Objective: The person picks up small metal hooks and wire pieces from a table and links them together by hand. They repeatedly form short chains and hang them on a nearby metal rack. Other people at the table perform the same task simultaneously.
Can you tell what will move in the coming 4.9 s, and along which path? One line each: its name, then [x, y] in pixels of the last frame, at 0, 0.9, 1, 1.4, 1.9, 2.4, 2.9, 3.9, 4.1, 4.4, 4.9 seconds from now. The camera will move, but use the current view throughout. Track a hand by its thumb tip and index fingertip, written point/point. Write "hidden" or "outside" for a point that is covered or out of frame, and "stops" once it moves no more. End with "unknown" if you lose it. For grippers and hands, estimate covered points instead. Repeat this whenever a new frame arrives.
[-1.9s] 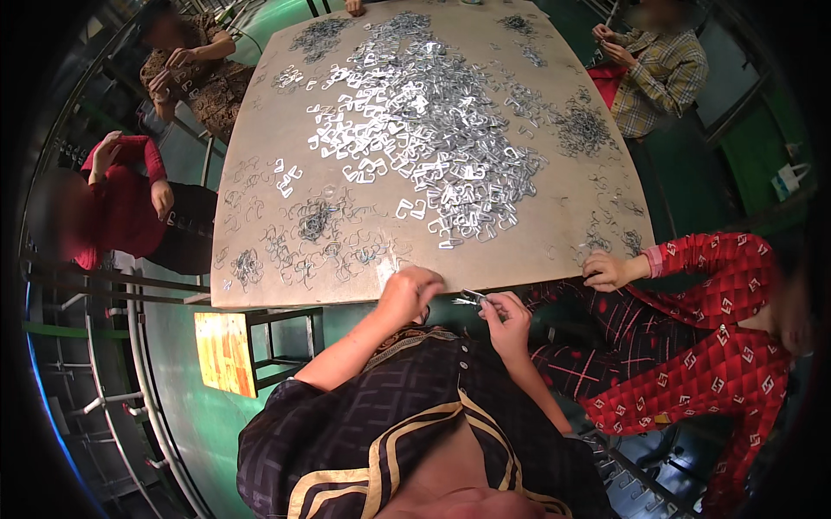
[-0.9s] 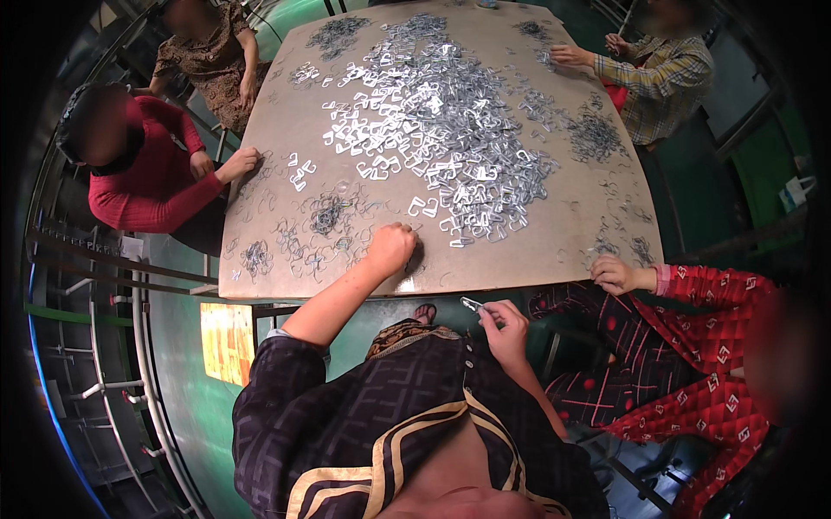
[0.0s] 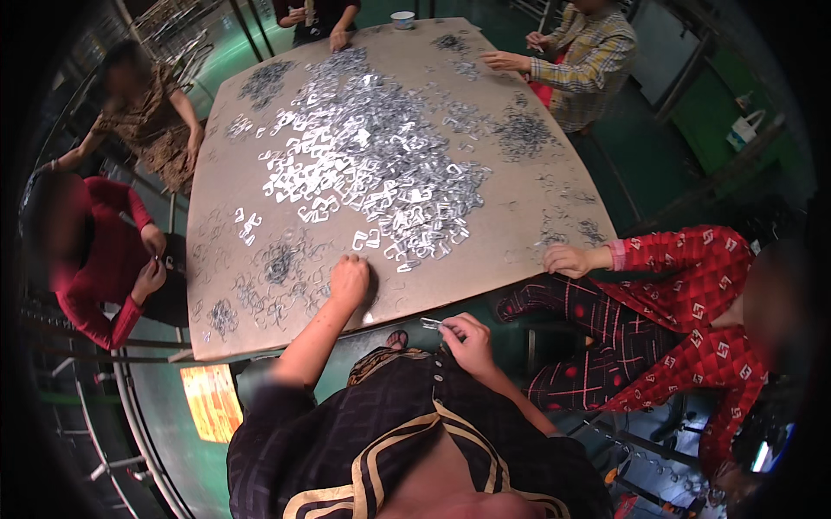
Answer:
chain of linked metal hooks and wires: [432, 324] [434, 326] [433, 324] [431, 325] [432, 324] [432, 323] [424, 325] [417, 330] [419, 333] [417, 333] [423, 322]
flat silver metal hook: hidden hidden hidden hidden hidden hidden hidden hidden hidden [448, 246] [424, 307]
left hand: [361, 270]/[361, 269] [366, 279]/[363, 276] [370, 280]/[369, 273] [377, 297]/[379, 291] [367, 292]/[362, 289] [343, 292]/[342, 292] [339, 267]/[336, 267] [424, 334]/[419, 330] [425, 339]/[421, 335] [424, 337]/[420, 332] [427, 330]/[425, 322]

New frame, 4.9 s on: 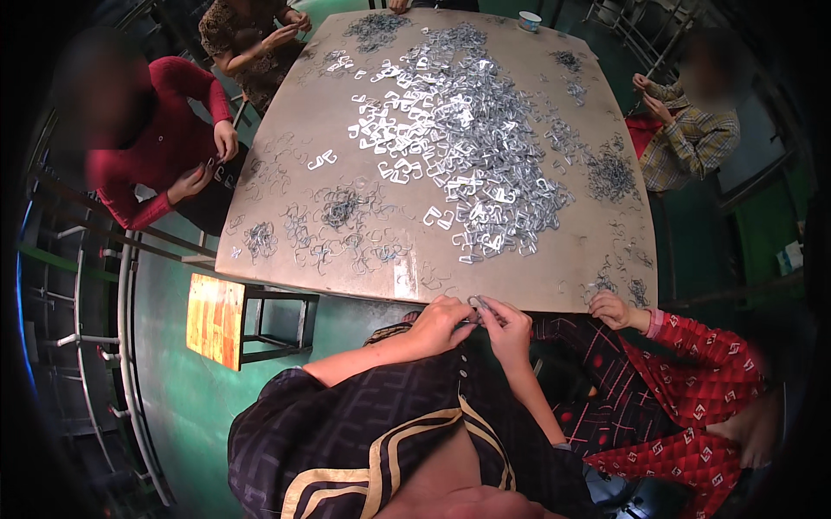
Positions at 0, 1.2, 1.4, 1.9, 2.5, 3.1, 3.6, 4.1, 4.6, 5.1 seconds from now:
chain of linked metal hooks and wires: [469, 318] [460, 314] [460, 315] [452, 315] [448, 323] [460, 308] [465, 307] [472, 307] [465, 307] [451, 315]
flat silver metal hook: hidden hidden hidden hidden [504, 245] [465, 294] hidden hidden hidden hidden
left hand: [469, 326]/[470, 318] [409, 246]/[407, 243] [451, 313]/[452, 307] [452, 323]/[456, 316] [451, 329]/[453, 322] [462, 317]/[461, 310] [410, 217]/[407, 218] [471, 298]/[470, 296] [466, 310]/[470, 309] [454, 318]/[455, 315]
right hand: [483, 309]/[483, 297] [472, 321]/[480, 296] [467, 321]/[477, 297] [477, 303]/[480, 284] [500, 251]/[503, 247] [478, 303]/[476, 289] [480, 315]/[481, 291] [481, 315]/[494, 288] [485, 275]/[493, 257] [484, 223]/[488, 218]

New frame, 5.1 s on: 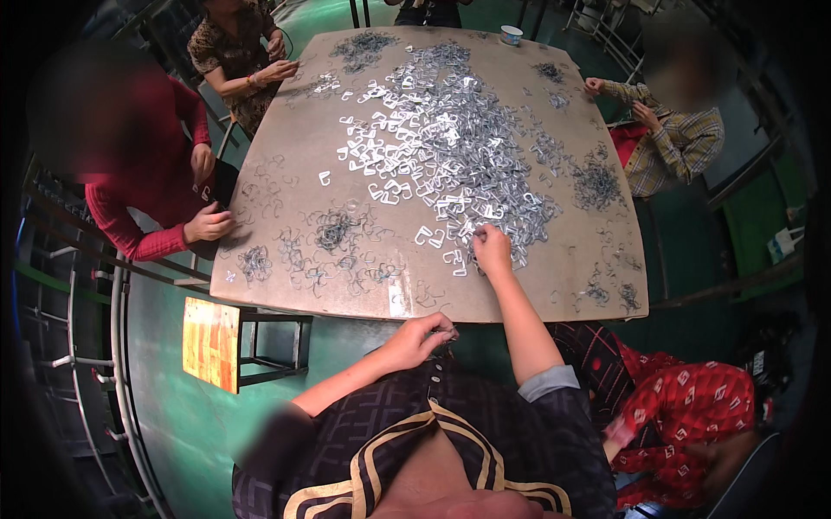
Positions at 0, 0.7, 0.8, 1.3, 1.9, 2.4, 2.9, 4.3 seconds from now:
chain of linked metal hooks and wires: [447, 333] [455, 335] [455, 336] [457, 333] [456, 332] [456, 330] [464, 328] [462, 330]
flat silver metal hook: hidden [501, 279] [498, 279] [472, 298] [463, 320] hidden hidden hidden
left hand: [450, 336]/[451, 333] [457, 340]/[458, 335] [458, 342]/[459, 337] [461, 334]/[462, 330] [439, 314]/[440, 308] [381, 230]/[379, 232] [456, 333]/[453, 327] [467, 339]/[465, 331]
right hand: [475, 241]/[478, 236] [500, 279]/[502, 277] [500, 279]/[503, 277] [479, 301]/[479, 294] [474, 327]/[475, 320] [474, 337]/[476, 326] [471, 336]/[481, 315] [481, 318]/[481, 308]

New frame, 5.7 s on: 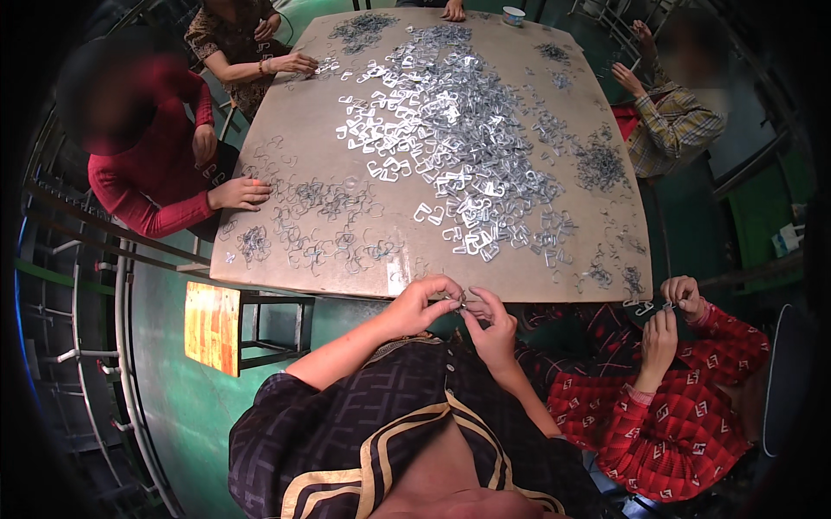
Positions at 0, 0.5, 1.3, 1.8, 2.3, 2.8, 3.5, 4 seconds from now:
chain of linked metal hooks and wires: [461, 304] [453, 316] [453, 307] [450, 312] [453, 313] [453, 318] [450, 309] [443, 324]
flat silver metal hook: hidden [494, 253] [462, 296] hidden hidden hidden hidden hidden
left hand: [456, 308]/[456, 303] [458, 322]/[458, 317] [456, 317]/[456, 311] [378, 254]/[378, 248] [391, 237]/[391, 236] [391, 229]/[387, 228] [451, 315]/[447, 310] [451, 330]/[447, 324]
right hand: [465, 312]/[472, 290] [485, 258]/[500, 257] [470, 307]/[470, 303] [469, 310]/[473, 310] [469, 317]/[471, 314] [468, 323]/[471, 317] [462, 316]/[464, 310] [477, 252]/[471, 236]

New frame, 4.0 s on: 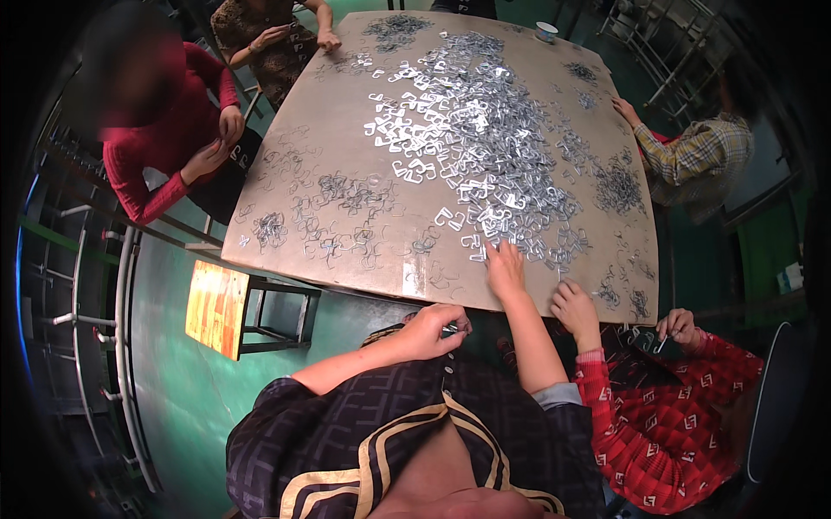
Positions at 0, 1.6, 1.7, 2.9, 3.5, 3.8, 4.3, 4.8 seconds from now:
chain of linked metal hooks and wires: [454, 328] [464, 315] [464, 315] [469, 319] [460, 313] [466, 311] [466, 307] [462, 312]
left hand: [462, 335]/[459, 328] [469, 319]/[468, 313] [470, 319]/[468, 312] [386, 215]/[386, 212] [411, 212]/[407, 213] [458, 290]/[455, 285] [464, 311]/[460, 304] [466, 322]/[464, 316]
right hand: [491, 262]/[487, 245] [479, 301]/[477, 299] [478, 302]/[476, 300] [479, 320]/[481, 318] [473, 319]/[474, 314] [474, 318]/[475, 312] [473, 317]/[476, 311] [508, 273]/[506, 257]

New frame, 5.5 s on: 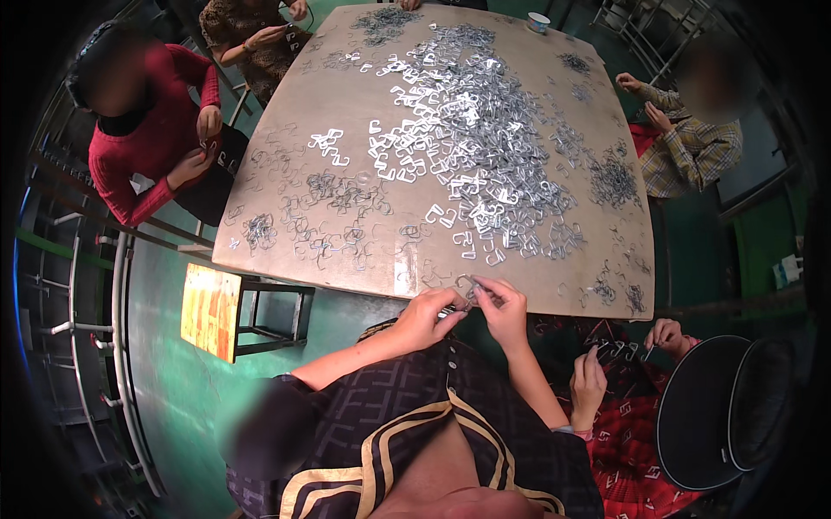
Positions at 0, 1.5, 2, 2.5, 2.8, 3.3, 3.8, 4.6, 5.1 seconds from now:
chain of linked metal hooks and wires: [449, 310] [465, 307] [452, 309] [448, 318] [444, 306] [457, 306] [480, 326] [556, 390] [571, 431]
flat silver metal hook: hidden hidden hidden hidden [479, 273] [464, 297] hidden hidden hidden
left hand: [460, 318]/[458, 309] [457, 308]/[459, 306] [454, 313]/[457, 311] [455, 323]/[456, 319] [454, 312]/[454, 307] [459, 315]/[459, 309] [405, 242]/[404, 240] [498, 193]/[498, 189] [576, 397]/[575, 395]
right hand: [477, 289]/[475, 276] [469, 313]/[480, 289] [495, 282]/[498, 266] [501, 258]/[499, 246] [480, 273]/[477, 267] [476, 304]/[476, 291] [493, 326]/[495, 312] [542, 396]/[563, 386] [561, 432]/[585, 436]

